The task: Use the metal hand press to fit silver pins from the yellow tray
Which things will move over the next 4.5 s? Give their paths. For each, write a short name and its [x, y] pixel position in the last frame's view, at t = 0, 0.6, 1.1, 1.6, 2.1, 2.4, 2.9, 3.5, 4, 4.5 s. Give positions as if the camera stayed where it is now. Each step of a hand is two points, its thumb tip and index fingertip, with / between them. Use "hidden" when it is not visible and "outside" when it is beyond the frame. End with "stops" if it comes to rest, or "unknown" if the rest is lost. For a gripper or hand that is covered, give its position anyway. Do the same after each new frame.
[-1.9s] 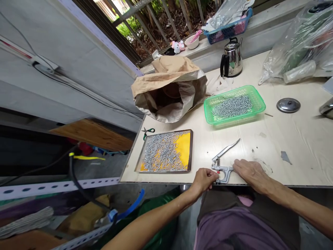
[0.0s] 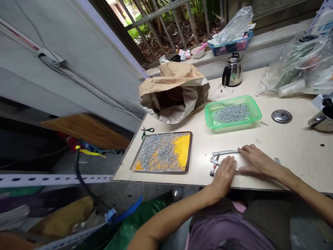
metal hand press: [221, 161] [221, 163] [219, 164] [218, 164] [219, 164] [219, 165] [219, 170] [220, 170] [230, 166] [222, 162]
silver pin: hidden hidden hidden hidden [211, 168] [212, 171] [212, 176] hidden hidden hidden
left hand: [235, 171]/[238, 161] [238, 183]/[241, 178] [206, 157]/[210, 156] [176, 145]/[178, 148] [212, 170]/[211, 173] [215, 172]/[212, 176] [219, 180]/[211, 182] [216, 175]/[213, 178] [234, 172]/[235, 161] [236, 170]/[237, 162]
right hand: [238, 167]/[237, 154] [213, 165]/[215, 169] [217, 119]/[211, 112] [229, 169]/[225, 166] [236, 168]/[234, 174] [235, 169]/[233, 174] [234, 174]/[228, 150] [234, 173]/[233, 162] [241, 170]/[237, 161] [242, 169]/[237, 153]

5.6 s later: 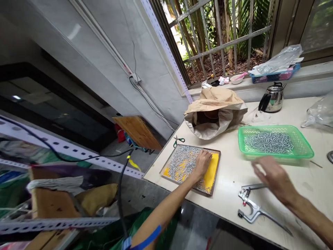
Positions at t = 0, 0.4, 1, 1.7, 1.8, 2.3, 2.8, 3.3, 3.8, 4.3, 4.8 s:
metal hand press: [252, 203] [253, 201] [254, 205] [254, 209] [254, 209] [253, 210] [269, 212] [266, 206] [253, 199] [256, 196] [253, 198]
silver pin: hidden hidden [240, 200] [243, 212] [243, 212] [242, 213] hidden hidden hidden hidden hidden
left hand: [210, 156]/[211, 157] [212, 153]/[213, 157] [246, 204]/[240, 205] [248, 218]/[239, 221] [249, 218]/[239, 221] [246, 216]/[240, 220] [270, 224]/[271, 199] [270, 211]/[271, 205] [276, 227]/[285, 222] [276, 234]/[283, 230] [199, 162]/[201, 167]
right hand: [254, 167]/[245, 161] [268, 210]/[261, 208] [281, 229]/[269, 223] [283, 234]/[265, 220] [277, 230]/[265, 219] [269, 223]/[263, 189] [272, 221]/[269, 203] [279, 210]/[278, 211] [275, 183]/[273, 186] [232, 188]/[231, 194] [269, 200]/[264, 200]

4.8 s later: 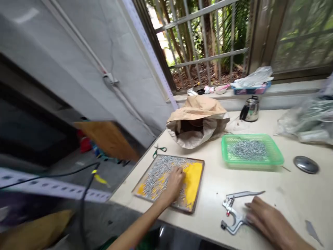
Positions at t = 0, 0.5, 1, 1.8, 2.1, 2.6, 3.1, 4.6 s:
metal hand press: [236, 211] [237, 215] [238, 219] [238, 223] [247, 224] [251, 223] [239, 219] [239, 225]
silver pin: hidden [227, 215] [228, 221] [227, 229] hidden hidden hidden hidden
left hand: [182, 174]/[184, 179] [228, 215]/[228, 217] [229, 225]/[225, 232] [232, 232]/[224, 242] [247, 234]/[248, 213] [260, 235]/[260, 226] outside/[272, 239] [227, 224]/[227, 225]
right hand: [251, 210]/[246, 211] [261, 230]/[255, 236] [265, 237]/[258, 242] [253, 235]/[245, 204] [253, 232]/[244, 204] [265, 231]/[264, 230] [264, 215]/[262, 206] [258, 234]/[256, 243]

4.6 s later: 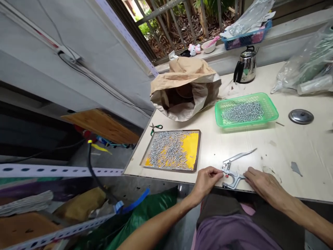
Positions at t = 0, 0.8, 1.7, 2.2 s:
left hand: [223, 174]/[223, 175] [230, 177]/[224, 181] [230, 180]/[225, 183] [239, 180]/[239, 166]
right hand: [248, 176]/[247, 182] [254, 181]/[246, 183] [247, 178]/[243, 155] [247, 178]/[245, 163]

